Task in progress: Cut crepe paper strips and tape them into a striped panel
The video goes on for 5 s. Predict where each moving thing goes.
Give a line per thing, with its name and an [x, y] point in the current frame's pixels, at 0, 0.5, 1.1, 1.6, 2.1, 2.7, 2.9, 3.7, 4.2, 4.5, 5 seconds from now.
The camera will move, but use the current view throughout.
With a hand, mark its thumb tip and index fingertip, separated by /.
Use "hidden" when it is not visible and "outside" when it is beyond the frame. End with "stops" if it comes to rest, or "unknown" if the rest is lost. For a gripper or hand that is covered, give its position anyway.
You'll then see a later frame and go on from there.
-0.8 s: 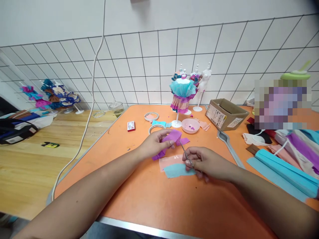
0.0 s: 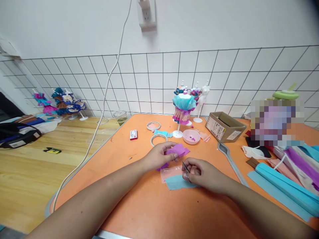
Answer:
small metal scissors: [186, 168] [185, 167] [188, 169] [187, 169] [188, 170] [187, 169] [187, 169] [186, 171] [185, 172] [185, 173] [183, 174]
purple crepe paper strip: [177, 151] [177, 154] [178, 157] stops
left hand: [180, 156]/[182, 149] [179, 159]/[181, 142] [180, 161]/[178, 161] [182, 160]/[180, 163] [181, 163]/[180, 163] [182, 160]/[179, 162] [182, 161]/[180, 164] [182, 168]/[180, 168] [182, 171]/[181, 170] [182, 172]/[181, 171] [182, 174]/[182, 174]
right hand: [184, 175]/[186, 174] [183, 176]/[185, 176] [191, 179]/[186, 177] [191, 181]/[182, 178] [191, 181]/[184, 178] [190, 180]/[184, 177] [189, 180]/[186, 177] [188, 183]/[184, 180] [187, 183]/[184, 183] [188, 184]/[185, 183] [187, 188]/[184, 186]

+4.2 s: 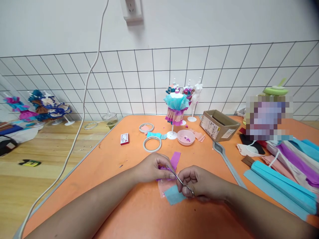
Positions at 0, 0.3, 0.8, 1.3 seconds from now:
left hand: [177, 178]/[176, 177] [176, 181]/[176, 178] [176, 183]/[177, 182] [176, 183]/[178, 184]
right hand: [182, 195]/[180, 192] [182, 196]/[180, 193] [182, 200]/[180, 196] [182, 202]/[179, 197]

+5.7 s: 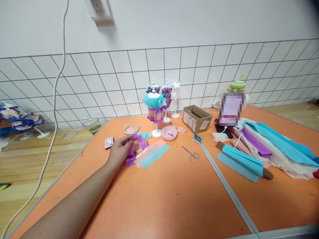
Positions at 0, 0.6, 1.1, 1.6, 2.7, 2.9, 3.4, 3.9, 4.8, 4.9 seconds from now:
purple crepe paper strip: [140, 139] [140, 140] [137, 138] [124, 139] [162, 150] [157, 160] [164, 164] [164, 156] [163, 160] [163, 159]
folded purple crepe paper piece: [130, 158] [130, 158] [126, 158] [125, 157] [119, 152] stops
pink and blue crepe paper panel: [153, 154] [153, 154] [146, 158] [161, 173] [160, 171] [162, 172] stops
left hand: [134, 140]/[137, 136] [136, 140]/[137, 136] [130, 140]/[134, 132] [118, 137]/[115, 130] [144, 147]/[141, 152] [147, 155]/[143, 161] [144, 153]/[141, 158] [146, 155]/[150, 151] [143, 163]/[147, 167] [143, 163]/[148, 166]

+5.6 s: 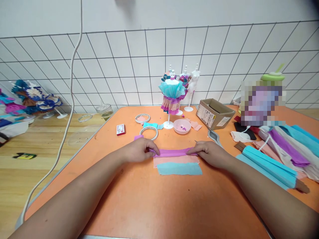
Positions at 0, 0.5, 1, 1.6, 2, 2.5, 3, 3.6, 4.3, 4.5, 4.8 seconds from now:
purple crepe paper strip: [174, 153] [174, 153] [174, 155] [175, 157] [174, 159] [183, 162] [182, 158] [180, 157] [168, 155] [179, 156] [186, 161]
pink and blue crepe paper panel: [178, 165] [178, 165] [176, 167] [173, 170] [171, 172] [181, 179] [178, 172] [178, 168] [167, 164] [176, 149] [177, 149]
left hand: [154, 155]/[159, 156] [154, 155]/[160, 157] [154, 155]/[160, 157] [162, 156]/[159, 154] [161, 157]/[157, 154] [174, 176]/[182, 163] [174, 173]/[179, 165] [174, 172]/[180, 163] [161, 143]/[172, 148] [151, 136]/[171, 140] [167, 161]/[171, 147]
right hand: [199, 152]/[187, 154] [200, 152]/[187, 155] [197, 156]/[189, 159] [195, 160]/[190, 162] [195, 165]/[184, 170] [191, 167]/[184, 171] [202, 151]/[195, 145] [198, 160]/[186, 165] [190, 153]/[190, 156] [193, 144]/[194, 148] [196, 139]/[195, 143]

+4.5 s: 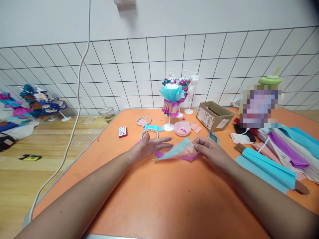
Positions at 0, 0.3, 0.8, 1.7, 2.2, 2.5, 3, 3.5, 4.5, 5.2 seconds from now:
purple crepe paper strip: [179, 157] [187, 163] [170, 178] [174, 181] [172, 176] [173, 135] [180, 155] [179, 165] [159, 169] [154, 166]
pink and blue crepe paper panel: [176, 150] [177, 151] [166, 164] [159, 180] [159, 172] [161, 158] [175, 169] [166, 185] [164, 183] [165, 174]
left hand: [153, 138]/[172, 142] [168, 162]/[172, 149] [154, 168]/[168, 150] [173, 169]/[174, 164] [174, 161]/[175, 159] [162, 154]/[167, 153] [171, 172]/[178, 151] [176, 177]/[174, 168] [174, 165]/[173, 165] [170, 154]/[169, 151]
right hand: [193, 145]/[195, 149] [196, 141]/[196, 145] [186, 169]/[182, 156] [186, 159]/[178, 145] [184, 156]/[180, 144] [187, 152]/[185, 140] [182, 174]/[181, 166] [182, 179]/[179, 166] [187, 152]/[187, 153] [211, 153]/[207, 155]

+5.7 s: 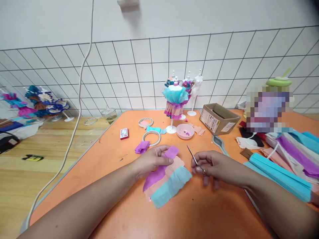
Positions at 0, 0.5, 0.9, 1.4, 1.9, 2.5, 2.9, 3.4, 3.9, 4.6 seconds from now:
small metal scissors: [196, 161] [189, 174] [188, 174] [185, 173] [186, 177] [187, 180] stops
purple crepe paper strip: [158, 173] [159, 176] [159, 176] [158, 173] [159, 176] [158, 177] [159, 179] [159, 178] [159, 179] [159, 181]
pink and blue crepe paper panel: [168, 183] [166, 187] [166, 186] [165, 186] [165, 187] [165, 191] [166, 194] [165, 192] [165, 194] [165, 197]
left hand: [176, 163]/[176, 155] [178, 168]/[179, 154] [178, 166]/[179, 151] [170, 156]/[178, 147] [177, 165]/[179, 149] [178, 170]/[180, 162] [179, 171]/[178, 169] [178, 170]/[173, 168] [180, 173]/[174, 170] [180, 179]/[176, 174]
right hand: [195, 168]/[193, 168] [190, 188]/[193, 186] [186, 184]/[191, 184] [187, 185]/[187, 184] [187, 191]/[184, 187] [192, 197]/[187, 191] [193, 199]/[187, 191] [191, 197]/[187, 191] [192, 199]/[189, 192] [191, 198]/[187, 195]

